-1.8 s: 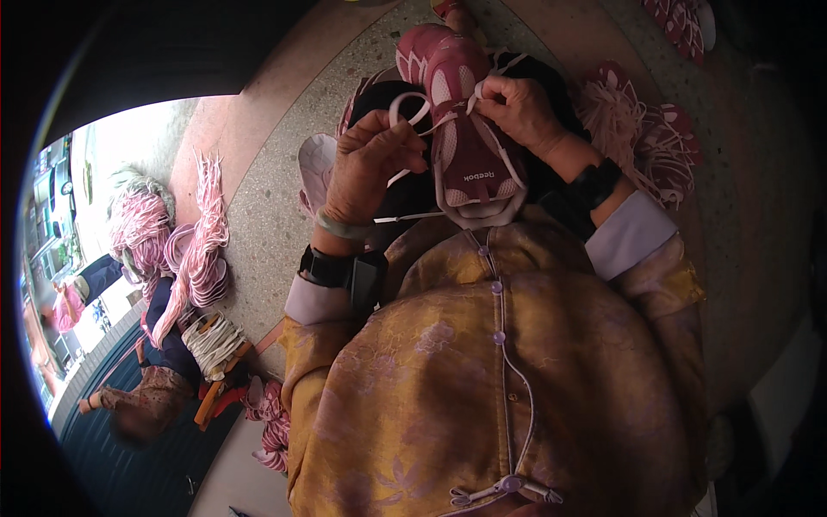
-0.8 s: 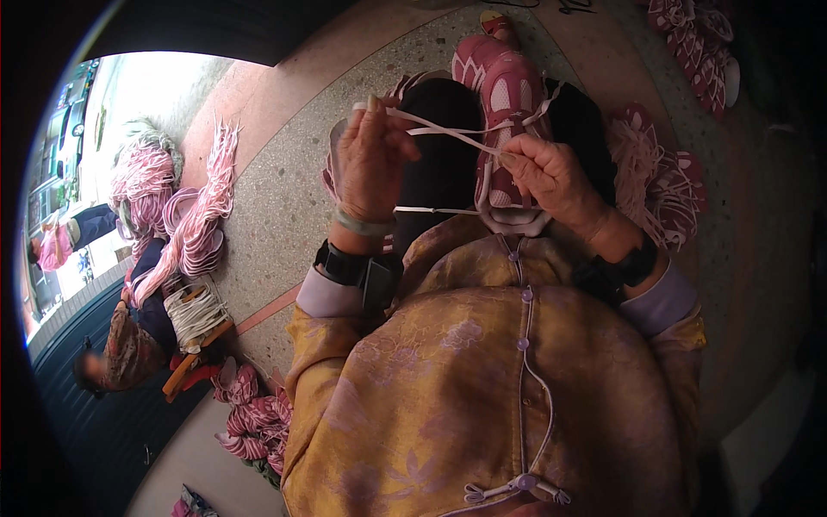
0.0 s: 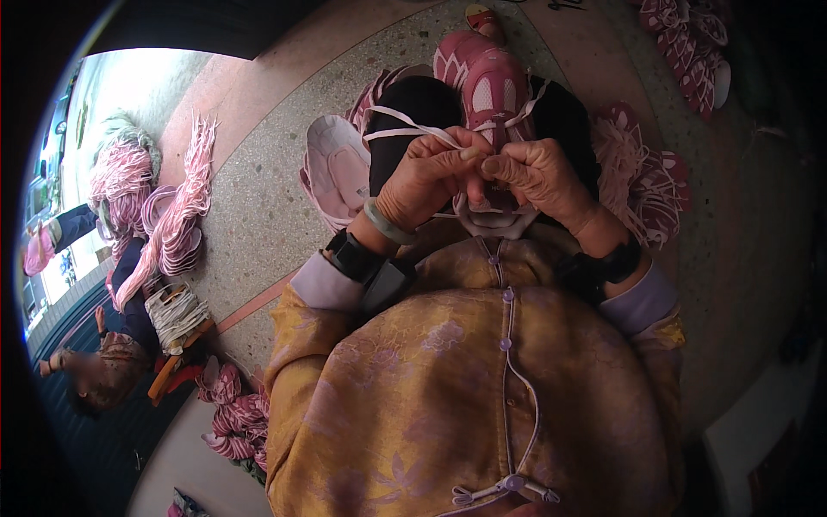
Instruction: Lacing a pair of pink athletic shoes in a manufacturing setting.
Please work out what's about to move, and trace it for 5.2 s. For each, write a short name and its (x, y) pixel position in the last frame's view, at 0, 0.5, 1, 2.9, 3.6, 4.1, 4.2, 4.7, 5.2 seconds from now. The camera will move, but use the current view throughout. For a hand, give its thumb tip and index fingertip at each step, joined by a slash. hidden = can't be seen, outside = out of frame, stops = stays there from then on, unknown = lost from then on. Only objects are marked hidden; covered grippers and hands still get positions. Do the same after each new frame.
pink athletic shoe upper: (496, 132) (495, 142) (497, 143) (496, 154) (497, 147) (485, 156) (480, 155) (484, 157) (482, 161)
pale pink shoelace: (457, 140) (458, 133) (452, 107) (458, 104) (463, 101) (447, 100) (441, 100) (446, 104) (445, 82)
left hand: (468, 145)/(487, 149) (463, 138)/(468, 142) (464, 113)/(461, 116) (476, 139)/(465, 124) (481, 130)/(471, 120) (463, 134)/(449, 110) (459, 133)/(444, 110) (461, 125)/(461, 114) (447, 133)/(450, 129)
right hand: (485, 168)/(505, 190) (486, 152)/(497, 142) (487, 165)/(495, 121) (480, 125)/(487, 106) (478, 122)/(486, 108) (464, 121)/(487, 99) (461, 119)/(479, 100) (467, 108)/(472, 94) (451, 124)/(451, 114)

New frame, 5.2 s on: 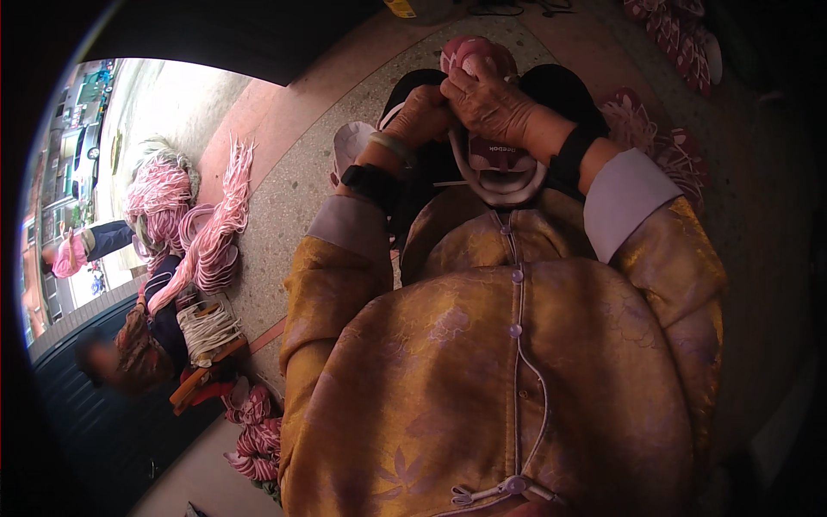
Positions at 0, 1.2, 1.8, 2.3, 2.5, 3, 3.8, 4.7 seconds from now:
pink athletic shoe upper: (494, 132) (493, 122) (495, 121) (496, 124) (495, 121) (495, 124) (498, 128) (499, 113)
pale pink shoelace: (452, 70) (490, 102) (481, 107) (503, 116) (501, 115) (515, 115) (516, 107) (525, 82)
left hand: (461, 114)/(464, 112) (473, 109)/(471, 101) (425, 77)/(429, 73) (475, 111)/(477, 100) (479, 115)/(478, 102) (513, 106)/(458, 52) (513, 104)/(480, 49) (500, 86)/(499, 80)
right hand: (463, 103)/(462, 96) (526, 121)/(529, 107) (559, 150)/(565, 159) (647, 235)/(649, 245) (610, 188)/(615, 181) (518, 127)/(517, 89) (531, 112)/(528, 97) (523, 80)/(503, 76)

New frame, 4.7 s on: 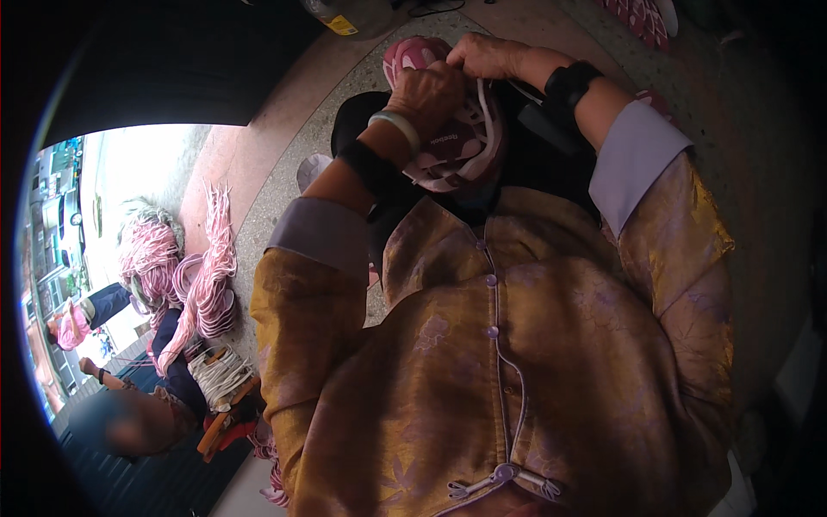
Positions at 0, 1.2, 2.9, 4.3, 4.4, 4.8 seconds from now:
pale pink shoelace: (473, 80) (425, 104) (432, 91) (425, 93) (433, 89) (425, 81)
left hand: (448, 90)/(445, 84) (200, 236)/(211, 236) (171, 325)/(180, 334) (301, 98)/(310, 95) (333, 85)/(343, 82) (405, 73)/(417, 74)
right hand: (470, 78)/(449, 78) (450, 84)/(443, 75) (506, 48)/(504, 54) unknown

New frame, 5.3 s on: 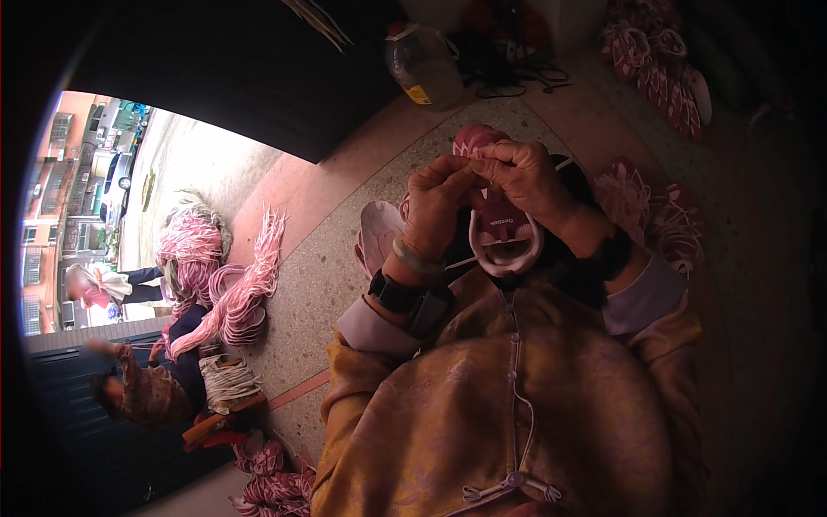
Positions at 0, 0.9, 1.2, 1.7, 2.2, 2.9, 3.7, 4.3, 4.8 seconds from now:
pale pink shoelace: (478, 162) (542, 168) (558, 217) (546, 266) (525, 219) (503, 171) (502, 166) (501, 171) (494, 179)
left hand: (470, 169)/(479, 169) (520, 211)/(522, 170) (531, 239)/(532, 231) (521, 274)/(522, 284) (545, 270)/(547, 287) (539, 274)/(537, 287) (527, 278)/(528, 288) (539, 274)/(533, 289) (559, 282)/(563, 289)
right hand: (476, 165)/(475, 166) (659, 56)/(643, 48) (769, 118)/(765, 123) (721, 137)/(720, 144) (576, 164)/(575, 156) (522, 145)/(518, 143) (518, 147)/(514, 153) (504, 136)/(516, 154) (505, 157)/(504, 152)

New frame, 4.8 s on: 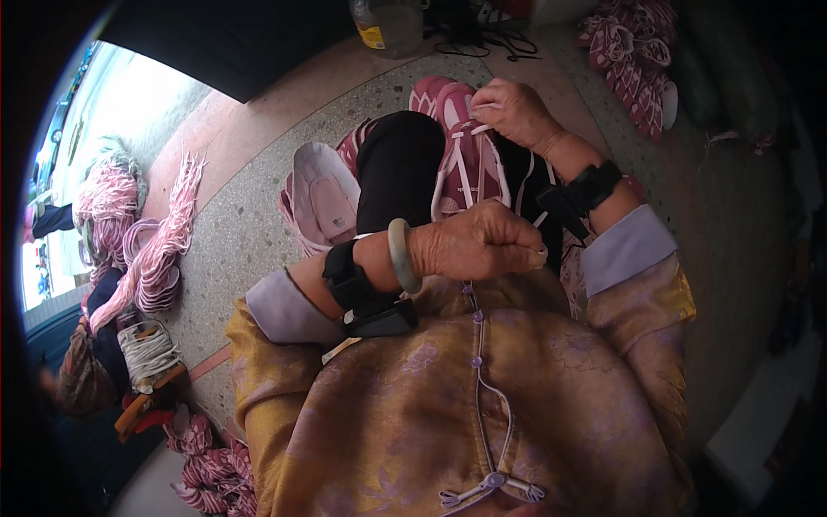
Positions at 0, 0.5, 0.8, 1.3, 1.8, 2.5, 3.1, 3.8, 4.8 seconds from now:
pink athletic shoe upper: (468, 158) (461, 161) (473, 153) (483, 134) (473, 158) (462, 163) (470, 165) (479, 167) (451, 162)
pale pink shoelace: (465, 134) (456, 177) (464, 176) (474, 155) (462, 174) (466, 164) (469, 186) (463, 191) (470, 167)
left hand: (536, 263)/(536, 269) (535, 252)/(526, 254) (554, 236)/(542, 245) (552, 232)/(545, 236) (534, 246)/(529, 248) (562, 303)/(553, 310) (547, 317)/(540, 318) (531, 305)/(526, 307) (545, 281)/(547, 286)
right hand: (475, 113)/(473, 107) (390, 132)/(388, 130) (351, 142)/(351, 138) (456, 119)/(458, 116) (446, 131)/(433, 117) (454, 125)/(468, 102) (456, 137)/(455, 137) (443, 140)/(448, 136) (479, 193)/(481, 175)

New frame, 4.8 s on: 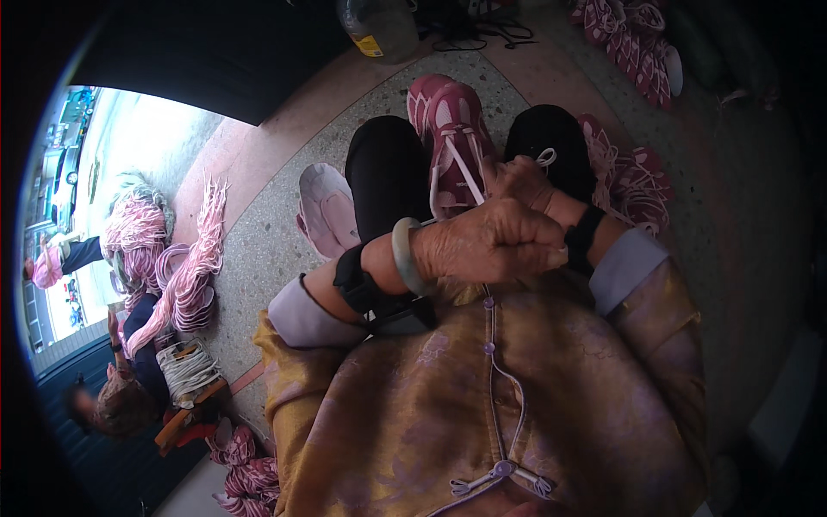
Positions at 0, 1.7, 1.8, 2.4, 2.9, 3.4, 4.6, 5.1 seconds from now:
pale pink shoelace: (460, 158) (464, 146) (464, 147) (462, 148) (463, 135) stops
left hand: (549, 262)/(553, 268) (442, 170)/(442, 153) (442, 174)/(440, 158) (348, 184)/(356, 179) (177, 253)/(177, 253) (177, 251)/(179, 261) (402, 146)/(411, 147) (414, 151)/(424, 151)
right hand: (488, 184)/(487, 166) (500, 166)/(497, 156) (500, 168)/(498, 161) (589, 164)/(583, 154) (771, 189)/(772, 178) (753, 173)/(749, 175) (508, 121)/(502, 128) (498, 132)/(499, 133)

